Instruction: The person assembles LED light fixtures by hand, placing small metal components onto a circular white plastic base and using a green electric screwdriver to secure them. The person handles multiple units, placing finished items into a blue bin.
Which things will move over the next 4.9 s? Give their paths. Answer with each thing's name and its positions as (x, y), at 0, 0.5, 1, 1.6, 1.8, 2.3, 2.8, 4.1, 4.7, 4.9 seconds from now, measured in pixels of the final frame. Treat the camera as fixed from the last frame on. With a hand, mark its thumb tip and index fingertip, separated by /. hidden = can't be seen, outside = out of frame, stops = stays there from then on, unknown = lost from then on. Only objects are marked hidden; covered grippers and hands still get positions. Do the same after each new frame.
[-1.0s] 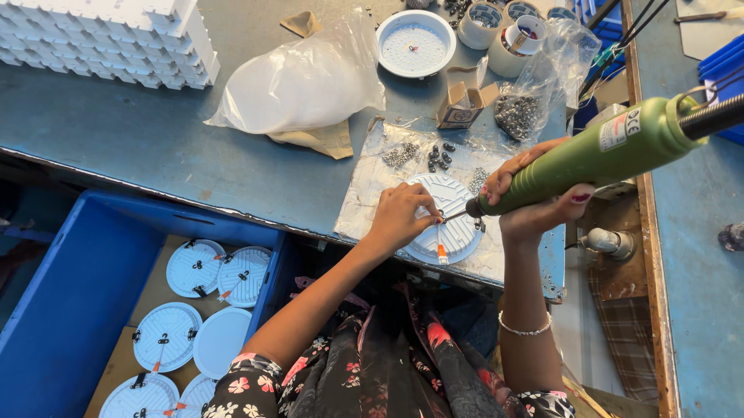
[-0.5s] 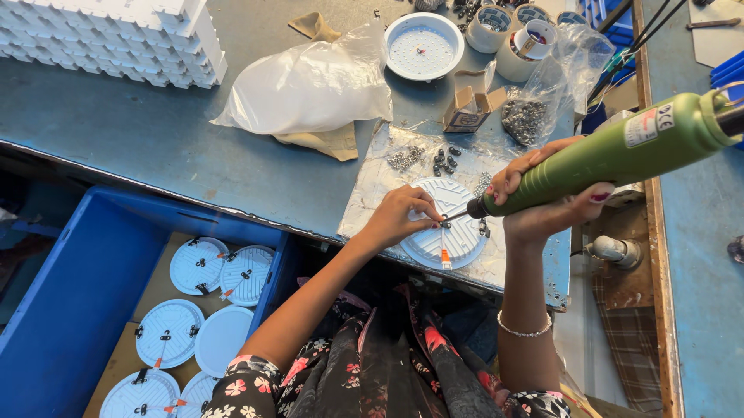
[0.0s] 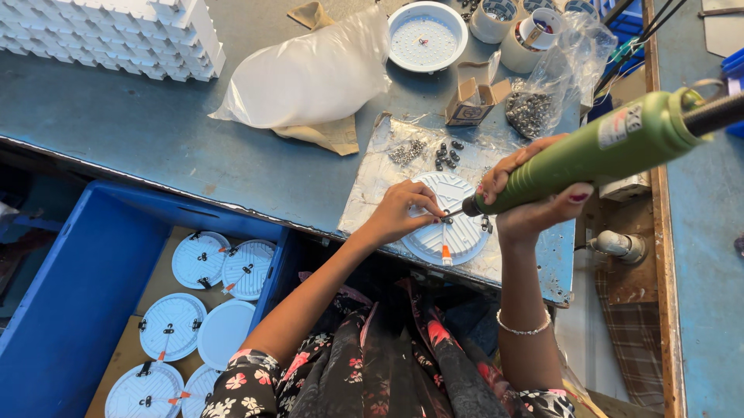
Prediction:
green electric screwdriver: (587, 153) (569, 147) (552, 147) (562, 145) (548, 143) (618, 165) (604, 162) (597, 177) (590, 167) (603, 159)
left hand: (435, 222)/(442, 214) (421, 191)/(431, 168) (419, 193)/(431, 172) (420, 193)/(431, 175) (421, 193)/(432, 174) (419, 193)/(430, 175) (418, 192)/(429, 176) (419, 190)/(429, 175) (420, 192)/(431, 174) (421, 199)/(432, 181)
right hand: (597, 197)/(528, 162) (583, 180)/(514, 156) (566, 184)/(499, 158) (578, 178)/(508, 157) (568, 176)/(502, 153) (638, 204)/(557, 166) (629, 201)/(551, 166) (613, 213)/(558, 169) (510, 169)/(527, 167) (525, 163)/(542, 159)

